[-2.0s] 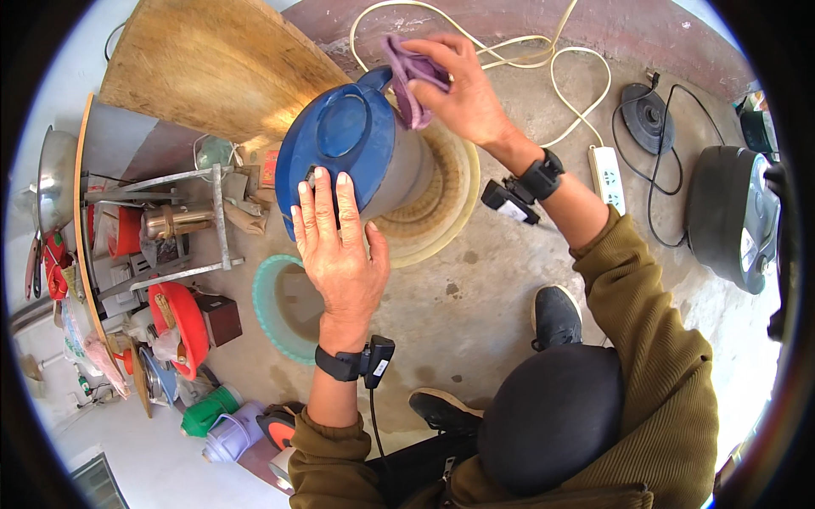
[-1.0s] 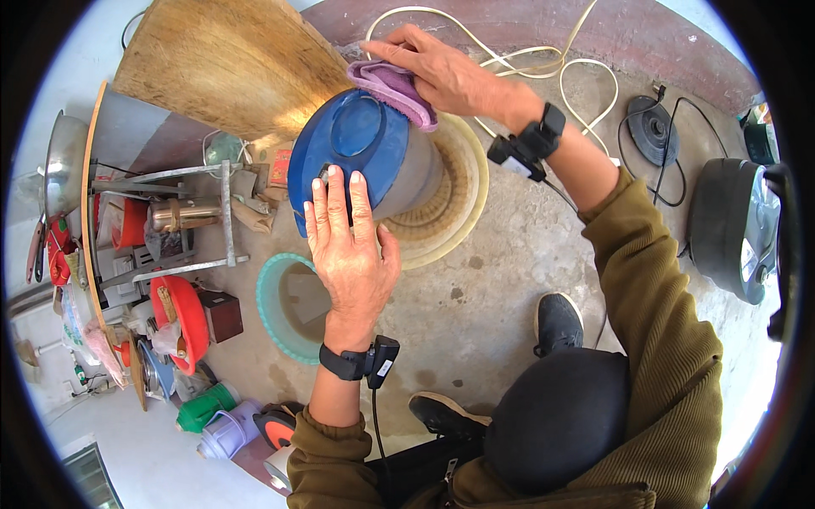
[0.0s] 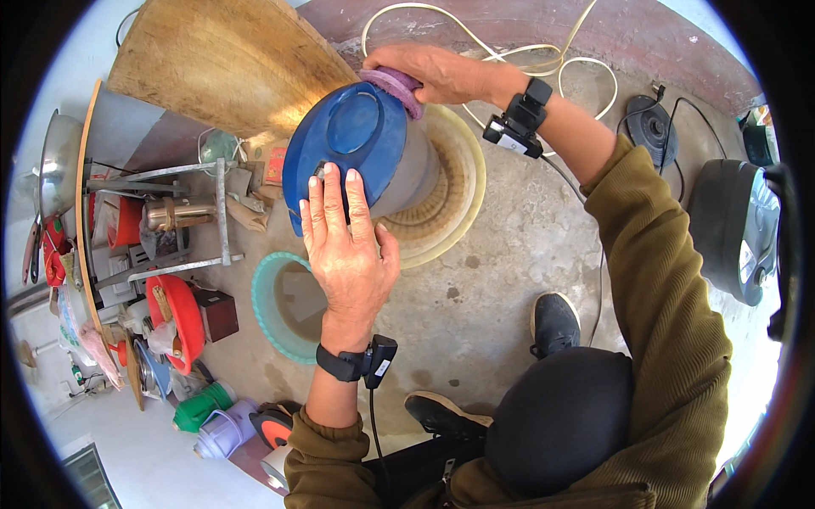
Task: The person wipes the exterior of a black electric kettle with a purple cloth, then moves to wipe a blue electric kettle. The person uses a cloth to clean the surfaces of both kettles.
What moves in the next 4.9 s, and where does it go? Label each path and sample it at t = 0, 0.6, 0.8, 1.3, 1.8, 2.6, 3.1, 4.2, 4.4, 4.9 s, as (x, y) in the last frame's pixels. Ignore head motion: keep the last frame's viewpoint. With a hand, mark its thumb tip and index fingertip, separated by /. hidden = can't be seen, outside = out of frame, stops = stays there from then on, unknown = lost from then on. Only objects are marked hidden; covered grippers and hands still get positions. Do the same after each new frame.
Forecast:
purple cloth: (396, 88) (420, 98) (424, 114) (421, 103) (428, 132) (418, 110) (429, 134) (422, 116) (429, 130) (423, 179)
right hand: (406, 94)/(363, 72) (410, 108)/(415, 76) (436, 129)/(428, 102) (422, 121)/(418, 90) (429, 136)/(425, 134) (417, 117)/(412, 101) (425, 144)/(428, 125) (423, 129)/(427, 107) (429, 157)/(434, 138) (414, 179)/(427, 165)

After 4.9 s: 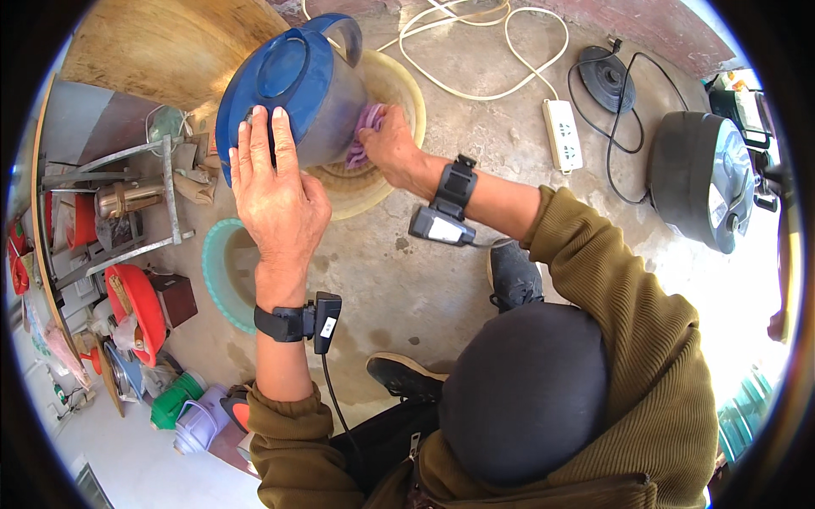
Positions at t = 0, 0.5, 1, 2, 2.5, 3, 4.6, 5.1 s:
purple cloth: (365, 131) (345, 113) (325, 149) (343, 126) (360, 104) (319, 183) (345, 177) (331, 182)
left hand: (291, 174)/(283, 106) (284, 177)/(279, 108) (275, 174)/(281, 107) (260, 181)/(285, 109) (270, 180)/(288, 110) (266, 183)/(283, 107) (280, 180)/(287, 111) (277, 184)/(288, 112)
right hand: (356, 131)/(369, 117) (329, 108)/(348, 81) (311, 152)/(329, 120) (339, 93)/(328, 101) (352, 80)/(358, 80) (316, 159)/(303, 163) (343, 155)/(333, 155) (329, 164)/(317, 161)

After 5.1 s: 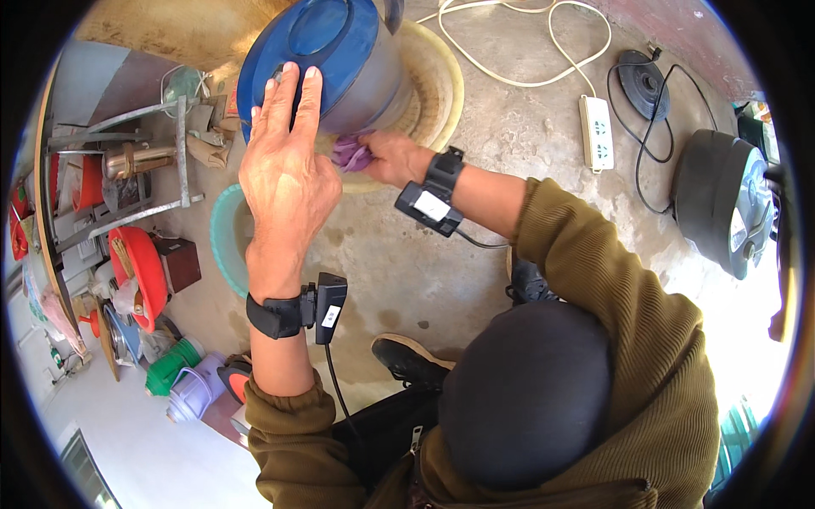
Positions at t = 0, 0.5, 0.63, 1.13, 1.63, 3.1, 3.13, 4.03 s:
purple cloth: (353, 153) (416, 92) (416, 90) (378, 90) (398, 25) (402, 82) (397, 90) (376, 80)
right hand: (351, 134)/(340, 130) (407, 73)/(398, 74) (408, 69)/(401, 69) (369, 104)/(383, 69) (392, 38)/(395, 8) (399, 103)/(393, 67) (395, 112)/(387, 76) (405, 107)/(351, 108)

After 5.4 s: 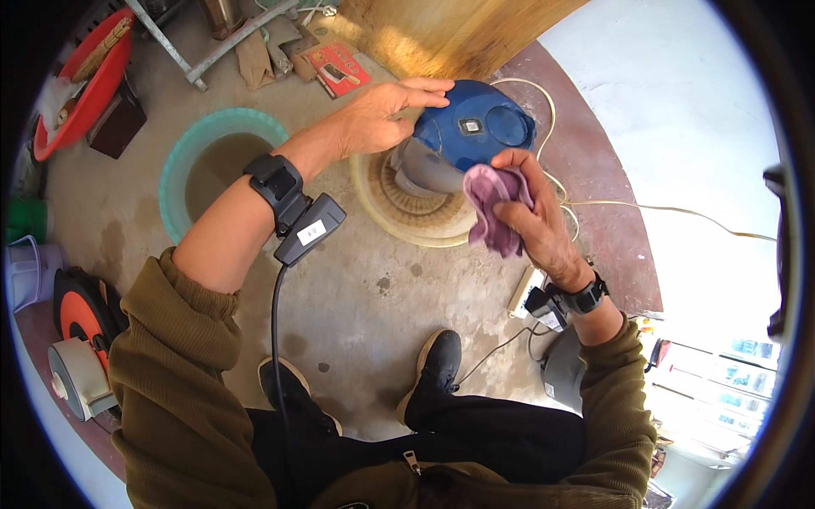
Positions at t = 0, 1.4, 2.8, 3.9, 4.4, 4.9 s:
purple cloth: (495, 207) (477, 199) (482, 167) (485, 184) (500, 150) (452, 143)
left hand: (395, 125)/(454, 107) (385, 127)/(451, 112) (380, 114)/(433, 99) (371, 109)/(389, 95) (382, 119)/(431, 99) (381, 131)/(442, 101)
right hand: (499, 206)/(492, 166) (465, 191)/(460, 165) (515, 157)/(512, 129) (490, 161)/(495, 129) (500, 146)/(541, 80) (456, 148)/(452, 72)

